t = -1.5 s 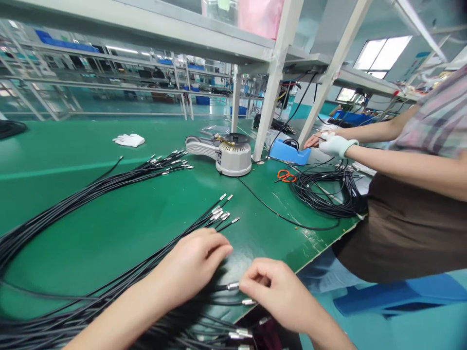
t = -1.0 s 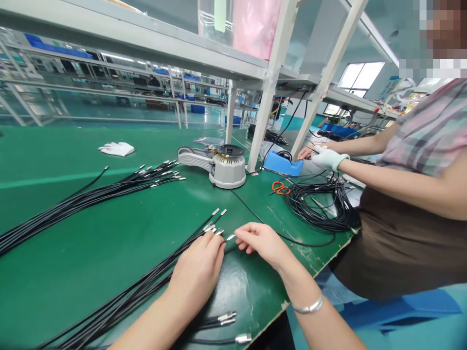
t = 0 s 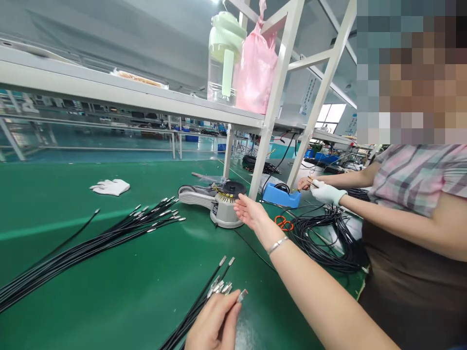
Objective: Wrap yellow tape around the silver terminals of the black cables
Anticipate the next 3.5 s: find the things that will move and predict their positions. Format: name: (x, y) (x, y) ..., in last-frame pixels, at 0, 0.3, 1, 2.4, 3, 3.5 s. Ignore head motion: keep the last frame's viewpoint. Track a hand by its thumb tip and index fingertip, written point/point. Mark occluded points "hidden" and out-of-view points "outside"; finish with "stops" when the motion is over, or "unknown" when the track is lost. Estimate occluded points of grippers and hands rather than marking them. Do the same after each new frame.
black cable with silver terminal: hidden hidden (250, 291) (257, 304) (255, 299) (256, 303)
small piece of yellow tape: hidden (227, 201) (258, 290) (255, 309) stops
right hand: (239, 194)/(237, 202) (231, 193)/(229, 196) (261, 286)/(258, 290) (256, 312)/(259, 323) (255, 313)/(254, 319) (256, 311)/(254, 318)

